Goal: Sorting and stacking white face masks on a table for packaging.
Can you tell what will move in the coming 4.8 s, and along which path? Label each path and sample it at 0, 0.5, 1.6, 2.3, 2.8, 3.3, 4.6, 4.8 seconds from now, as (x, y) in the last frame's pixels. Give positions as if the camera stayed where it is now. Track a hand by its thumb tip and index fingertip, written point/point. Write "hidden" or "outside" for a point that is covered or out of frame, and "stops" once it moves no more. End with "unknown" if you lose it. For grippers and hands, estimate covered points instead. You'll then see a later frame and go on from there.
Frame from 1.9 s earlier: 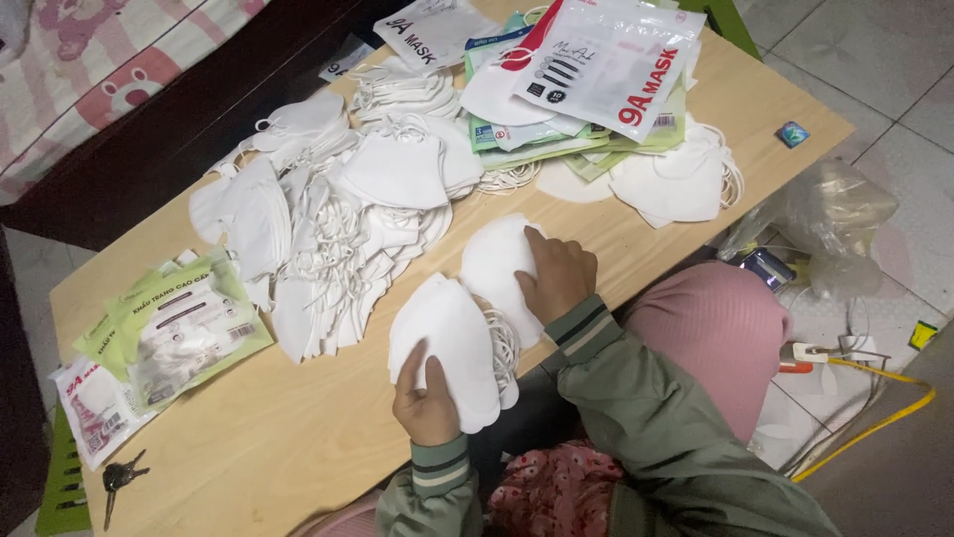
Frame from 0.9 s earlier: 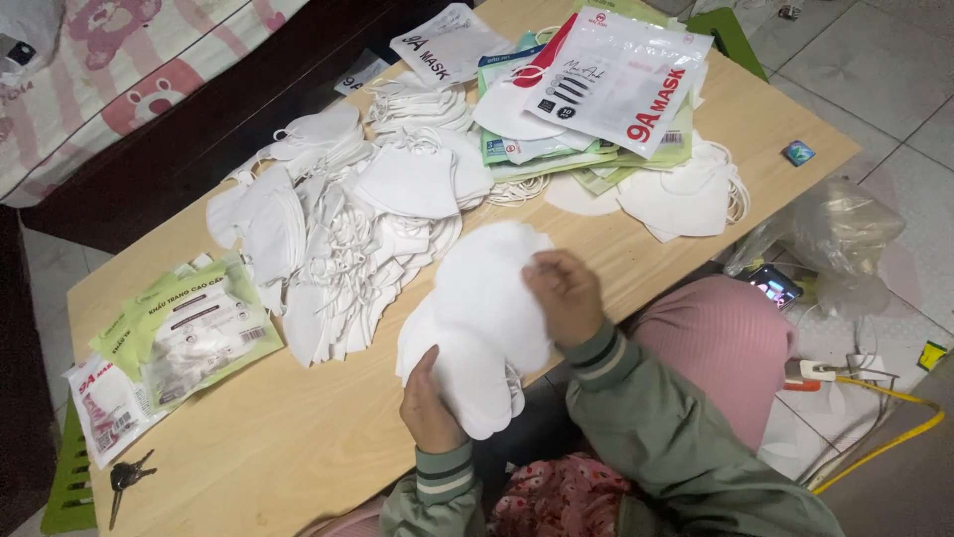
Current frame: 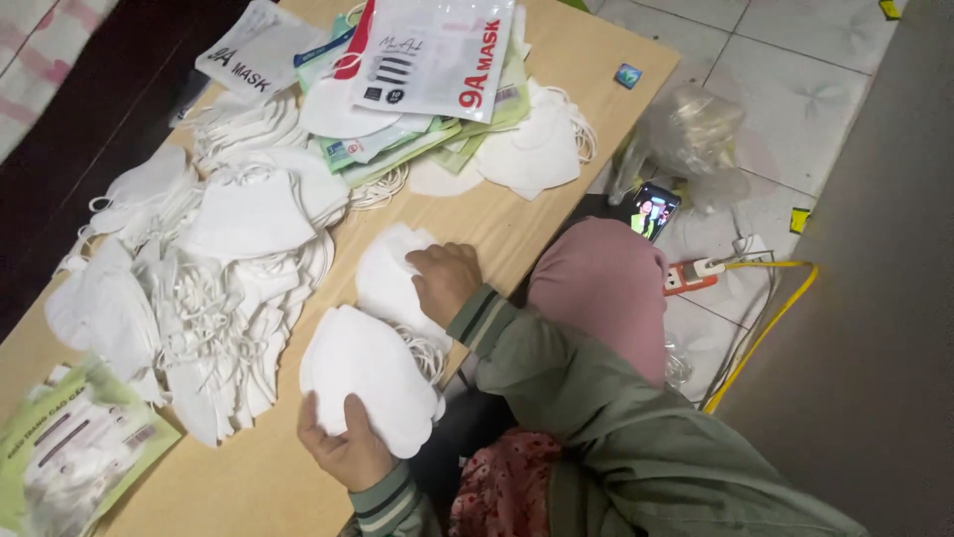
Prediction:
white face mask: (400, 277) (363, 315) hidden hidden hidden hidden hidden hidden
white face mask: hidden hidden (406, 277) (392, 283) (358, 317) (364, 388) hidden hidden
white face mask: hidden hidden hidden hidden hidden (409, 284) (348, 379) (354, 388)
left hand: (350, 404)/(313, 396) (341, 417)/(343, 395) (301, 450)/(330, 422) (350, 415)/(295, 408) (338, 412)/(339, 394) (334, 425)/(337, 400) (332, 438)/(331, 401) (338, 423)/(333, 394)
right hand: (419, 278)/(409, 258) (399, 285)/(394, 267) (370, 337)/(361, 322) (409, 289)/(401, 248) (387, 294)/(373, 278) (378, 371)/(360, 355) (383, 372)/(350, 353) (376, 388)/(348, 369)

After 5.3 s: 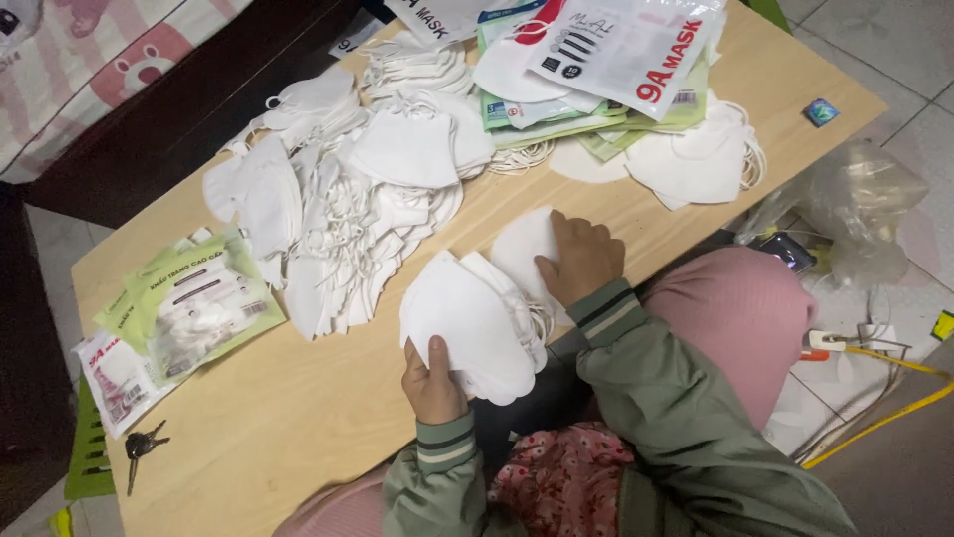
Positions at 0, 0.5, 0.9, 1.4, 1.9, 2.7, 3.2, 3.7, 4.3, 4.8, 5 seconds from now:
stack of white face masks: (471, 327) (469, 330) (472, 331) (501, 303) (534, 232) (511, 234) stops
small stack of white face masks: hidden hidden hidden (404, 331) (388, 342) (466, 333) (460, 341) (454, 336) stops
white face mask: (531, 257) (523, 238) (465, 307) hidden hidden hidden hidden hidden hidden hidden hidden
white face mask: hidden hidden hidden hidden hidden (521, 227) (457, 332) (454, 336) hidden hidden hidden
white face mask: hidden hidden hidden hidden hidden hidden (527, 237) (523, 230) (457, 318) (452, 334) (454, 333)
left hand: (439, 335)/(431, 318) (437, 337)/(431, 323) (421, 356)/(419, 327) (377, 365)/(386, 358) (361, 366)/(375, 346) (443, 344)/(391, 332) (417, 354)/(416, 330) (430, 349)/(417, 330) (422, 353)/(424, 326) (427, 349)/(394, 332) (429, 348)/(414, 330)
right hand: (540, 260)/(557, 213) (543, 225)/(556, 192) (489, 298)/(489, 254) (461, 353)/(463, 286) (520, 274)/(507, 245) (541, 233)/(539, 222) (464, 332)/(456, 312) (524, 271)/(518, 237) (461, 337)/(454, 325) (515, 300)/(508, 248) (527, 278)/(516, 250)

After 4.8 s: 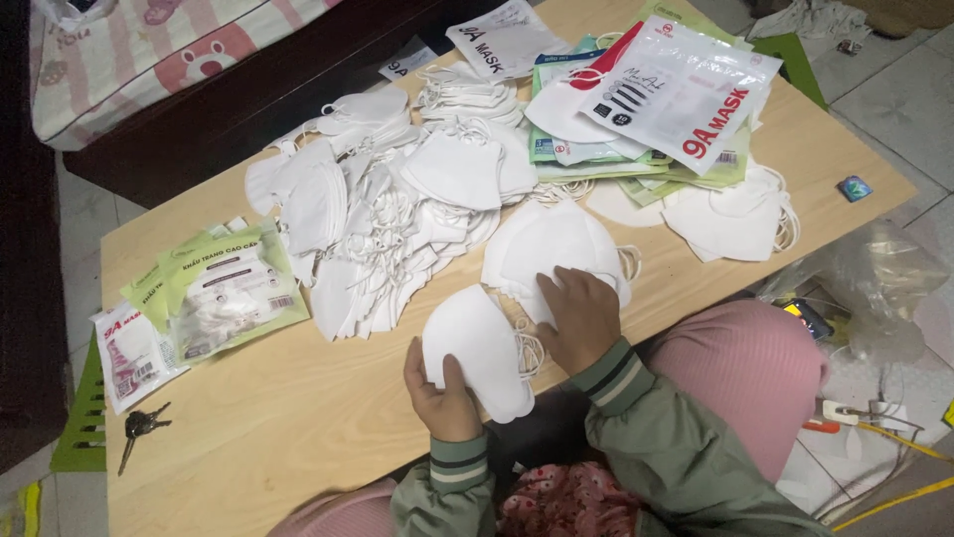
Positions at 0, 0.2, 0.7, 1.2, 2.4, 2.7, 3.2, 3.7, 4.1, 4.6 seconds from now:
white face mask: (555, 265) (555, 264) (470, 347) (476, 350) hidden hidden hidden hidden hidden hidden
white face mask: hidden hidden (563, 267) (559, 265) (479, 349) (480, 350) hidden hidden hidden hidden
white face mask: hidden hidden hidden hidden (557, 264) (549, 270) (478, 347) (478, 350) hidden hidden
white face mask: hidden hidden hidden hidden hidden hidden (560, 266) (556, 265) (494, 326) (483, 343)
left hand: (449, 364)/(418, 344) (452, 363)/(439, 343) (440, 363)/(442, 349) (452, 364)/(428, 342) (453, 362)/(447, 342) (453, 361)/(452, 344) (450, 360)/(446, 345) (457, 362)/(445, 342) (446, 364)/(453, 344) (451, 362)/(446, 351)
right hand: (542, 328)/(542, 276) (558, 307)/(551, 279) (487, 393)/(473, 370) (586, 294)/(583, 260) (566, 298)/(566, 268) (564, 284)/(565, 268) (495, 357)/(495, 347) (575, 289)/(568, 266) (509, 344)/(498, 319) (558, 308)/(556, 274)

